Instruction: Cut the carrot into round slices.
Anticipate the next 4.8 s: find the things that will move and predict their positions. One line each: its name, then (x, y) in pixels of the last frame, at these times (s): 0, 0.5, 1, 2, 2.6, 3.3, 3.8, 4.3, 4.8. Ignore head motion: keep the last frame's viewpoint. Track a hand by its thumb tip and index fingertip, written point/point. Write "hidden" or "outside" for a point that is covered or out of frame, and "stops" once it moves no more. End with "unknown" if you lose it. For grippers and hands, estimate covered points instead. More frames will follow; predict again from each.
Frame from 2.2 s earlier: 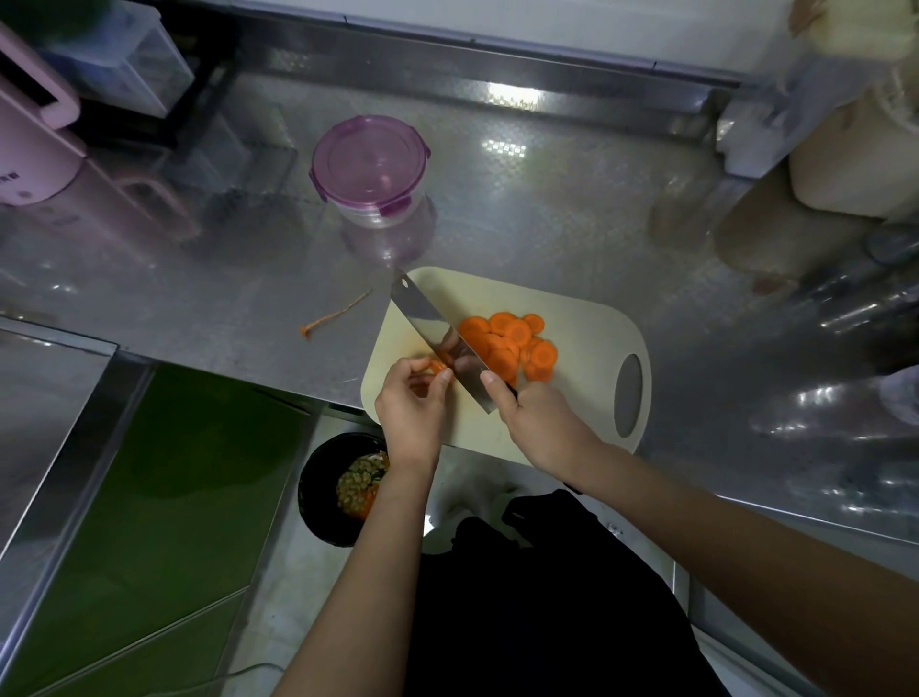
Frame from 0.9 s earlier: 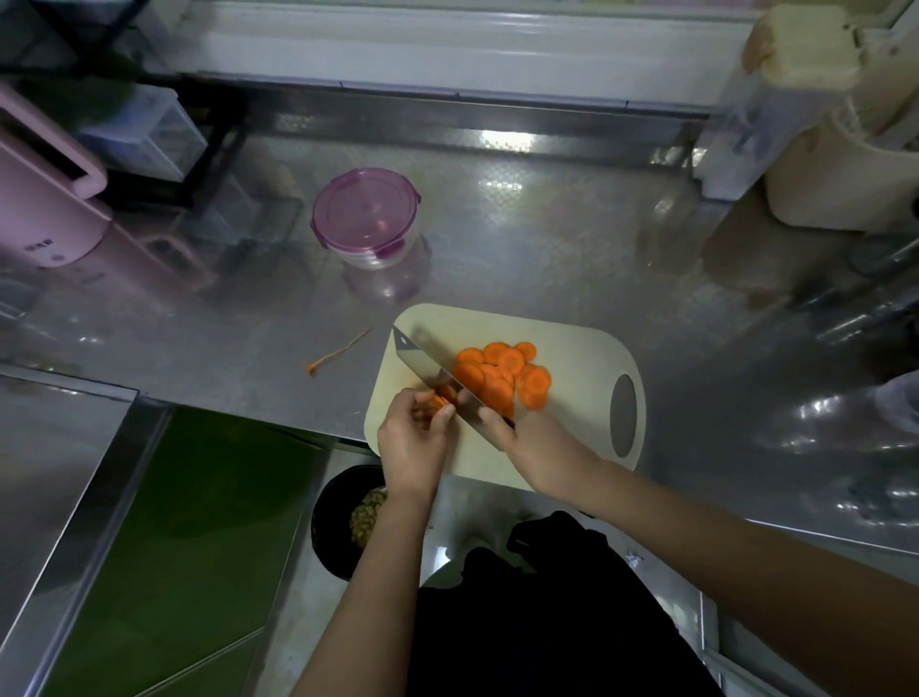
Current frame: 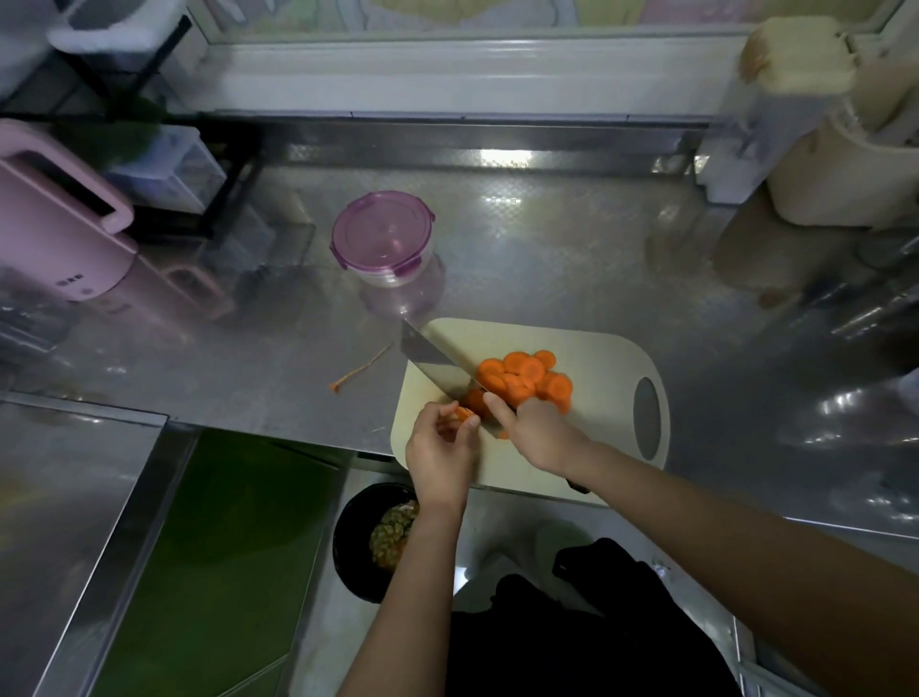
cleaver with black handle: (448, 372) (472, 380) (474, 388) (470, 385) (454, 376) (450, 378) (475, 391) (453, 381) (499, 333)
carrot end piece: (457, 417) (465, 416) (463, 417) (469, 417) (469, 416) (478, 421) (483, 423) (482, 422) (478, 410)
left hand: (472, 417)/(460, 411) (477, 422)/(463, 408) (478, 419)/(462, 409) (480, 422)/(464, 409) (478, 424)/(461, 409) (485, 429)/(467, 415) (493, 430)/(476, 416) (489, 430)/(474, 415) (486, 413)/(473, 396)
right hand: (485, 393)/(509, 439) (517, 407)/(528, 446) (517, 413)/(546, 465) (511, 405)/(534, 448) (490, 388)/(496, 429) (480, 395)/(484, 407) (527, 418)/(532, 433) (492, 403)/(495, 425) (536, 356)/(557, 409)

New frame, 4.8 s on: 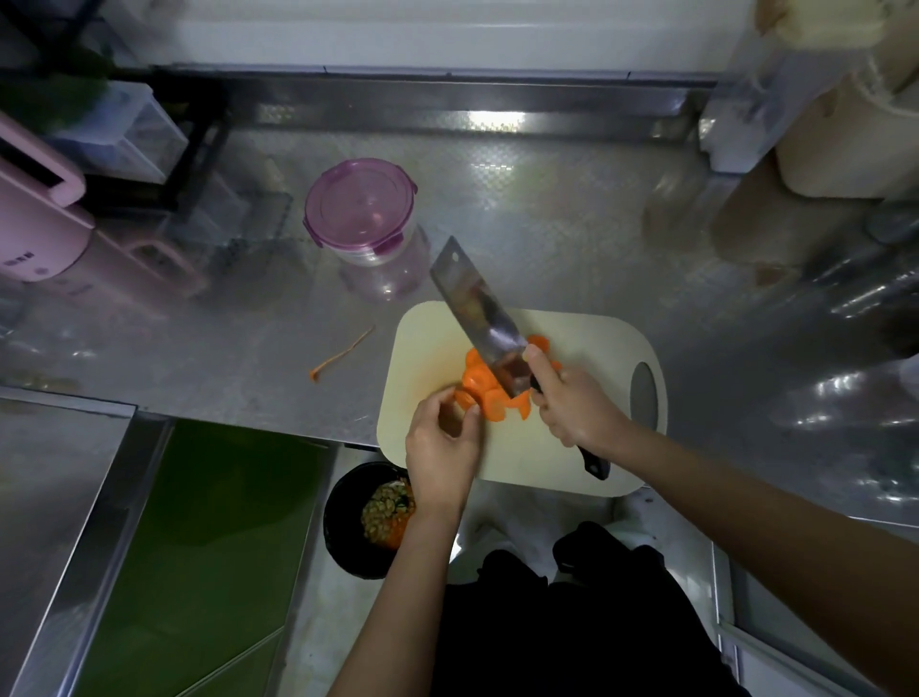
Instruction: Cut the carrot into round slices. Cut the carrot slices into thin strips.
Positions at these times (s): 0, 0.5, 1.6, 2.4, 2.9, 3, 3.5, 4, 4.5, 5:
cleaver with black handle: (485, 319) (513, 320) (499, 340) (497, 346) (481, 357) (476, 361) (444, 366) (464, 363) (458, 367) (435, 369)
small stack of carrot slices: hidden (486, 380) (458, 409) (458, 406) (456, 399) (456, 398) (446, 406) (460, 396) (447, 403) (441, 405)
left hand: (472, 402)/(459, 384) (500, 392)/(475, 359) (465, 400)/(452, 393) (483, 424)/(469, 434) (444, 395)/(414, 378) (444, 397)/(416, 379) (443, 405)/(429, 388) (476, 426)/(463, 403) (448, 396)/(435, 398) (441, 396)/(429, 393)
right hand: (524, 344)/(546, 401) (550, 349)/(575, 405) (537, 368)/(562, 420) (535, 374)/(559, 427) (517, 384)/(544, 443) (509, 390)/(526, 450) (472, 391)/(477, 436) (498, 393)/(512, 425) (494, 398)/(510, 442) (474, 394)/(478, 402)

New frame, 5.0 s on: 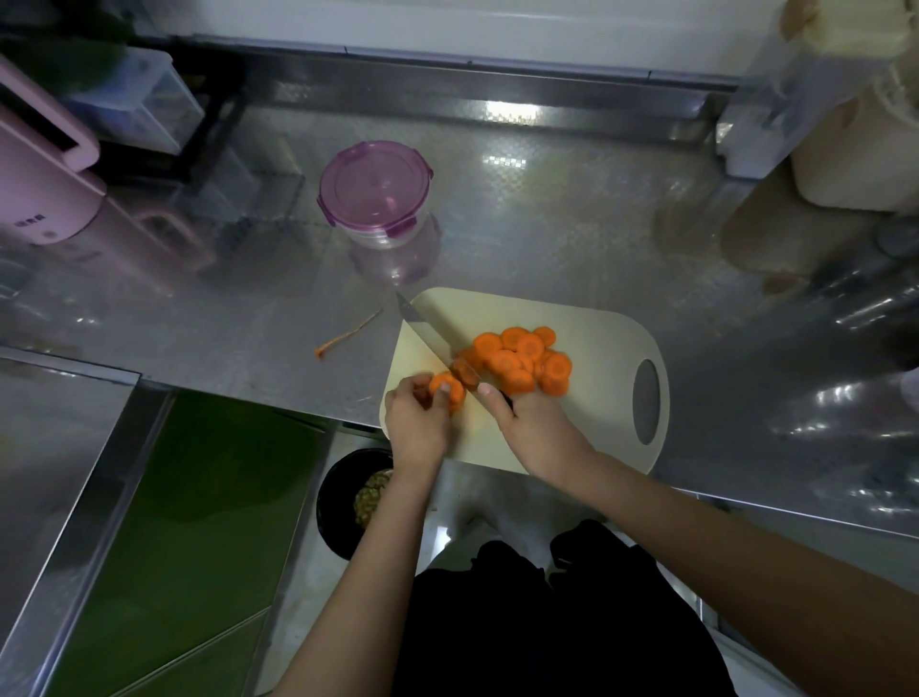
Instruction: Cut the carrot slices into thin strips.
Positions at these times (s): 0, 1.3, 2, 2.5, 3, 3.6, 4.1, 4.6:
cleaver with black handle: (442, 352) (450, 349) (433, 357) (434, 358) (434, 354) (427, 363) (430, 348) (426, 358)
right hand: (480, 379)/(483, 389) (489, 379)/(488, 371) (467, 386)/(488, 431) (471, 389)/(504, 442) (474, 383)/(495, 436) (454, 390)/(489, 435) (467, 365)/(486, 413) (466, 382)/(498, 432)

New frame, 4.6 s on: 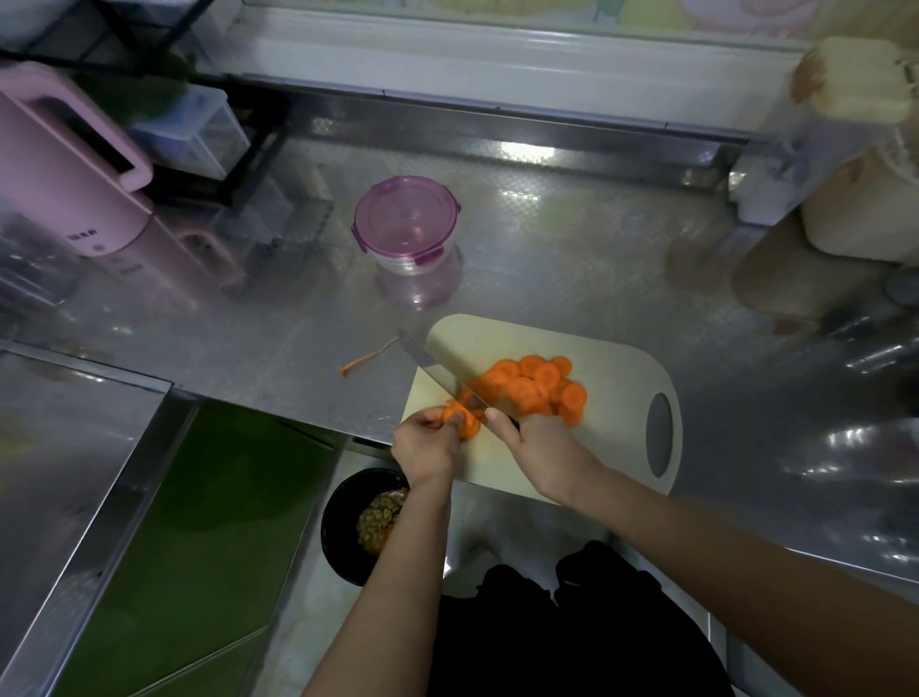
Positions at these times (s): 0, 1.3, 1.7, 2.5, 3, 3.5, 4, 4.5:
right hand: (486, 406)/(514, 456) (493, 400)/(500, 426) (497, 408)/(494, 413) (485, 409)/(494, 445) (481, 400)/(484, 416) (490, 399)/(505, 425) (483, 406)/(492, 424) (489, 416)/(488, 386)

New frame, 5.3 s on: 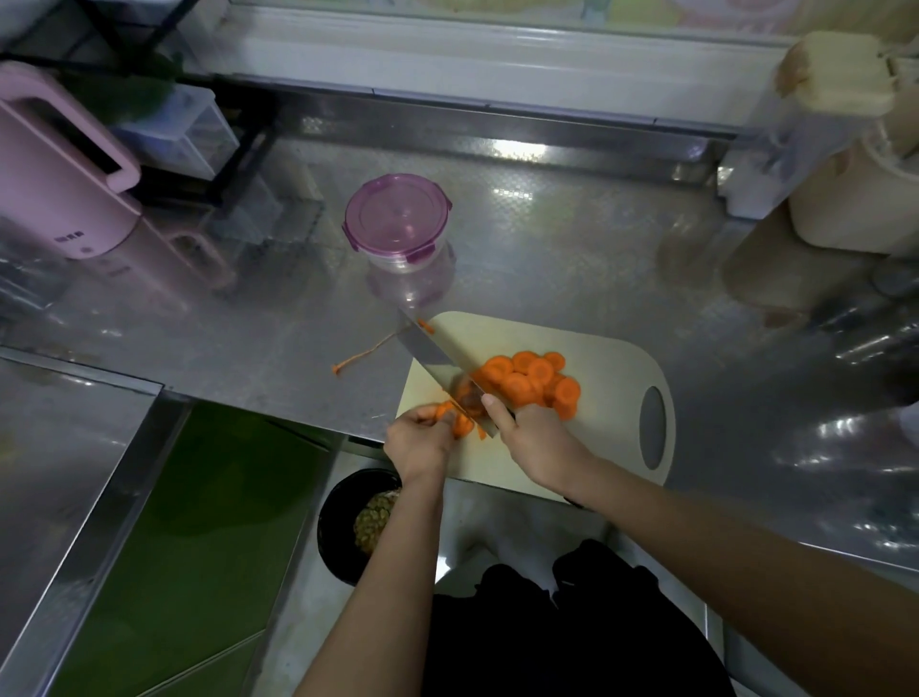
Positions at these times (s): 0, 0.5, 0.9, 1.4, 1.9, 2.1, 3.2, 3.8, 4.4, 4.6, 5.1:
right hand: (484, 393)/(505, 448) (477, 407)/(484, 427) (495, 421)/(488, 368) (467, 403)/(476, 426) (470, 391)/(497, 444) (481, 387)/(492, 424) (494, 426)/(501, 374) (468, 382)/(471, 415) (486, 404)/(496, 444) (478, 412)/(489, 450) (499, 429)/(502, 368)

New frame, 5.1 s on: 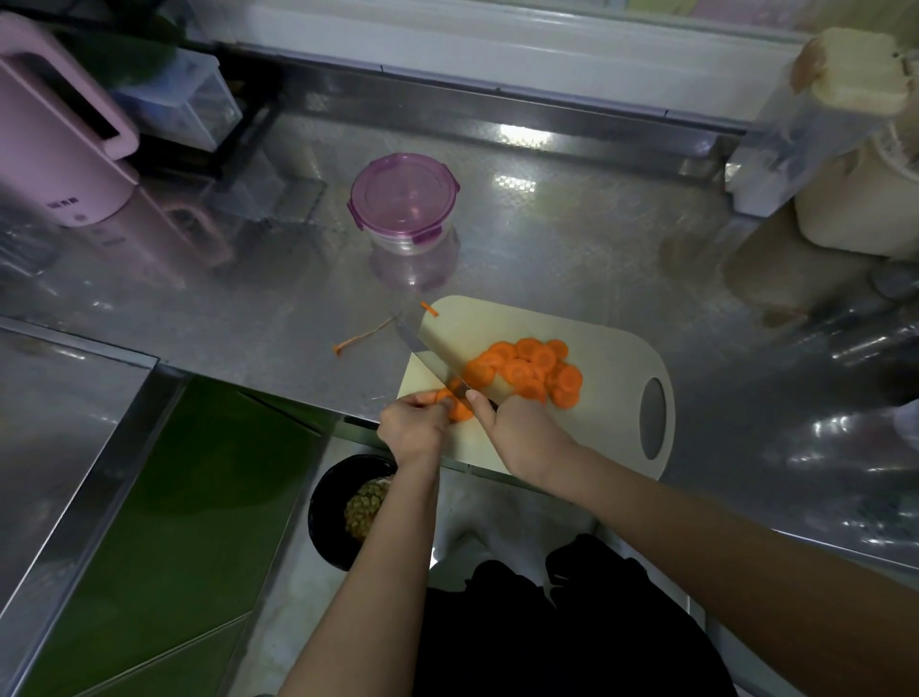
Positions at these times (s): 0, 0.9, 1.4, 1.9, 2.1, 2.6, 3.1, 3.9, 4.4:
cleaver with black handle: (434, 362) (431, 356) (443, 365) (432, 367) (429, 362) (425, 360) (437, 360) (460, 374) (429, 360)
right hand: (501, 414)/(506, 354) (469, 368)/(478, 414) (479, 380)/(509, 435) (492, 392)/(488, 350) (483, 390)/(483, 371) (480, 391)/(482, 372) (472, 388)/(487, 432) (491, 390)/(490, 397) (467, 386)/(468, 404)

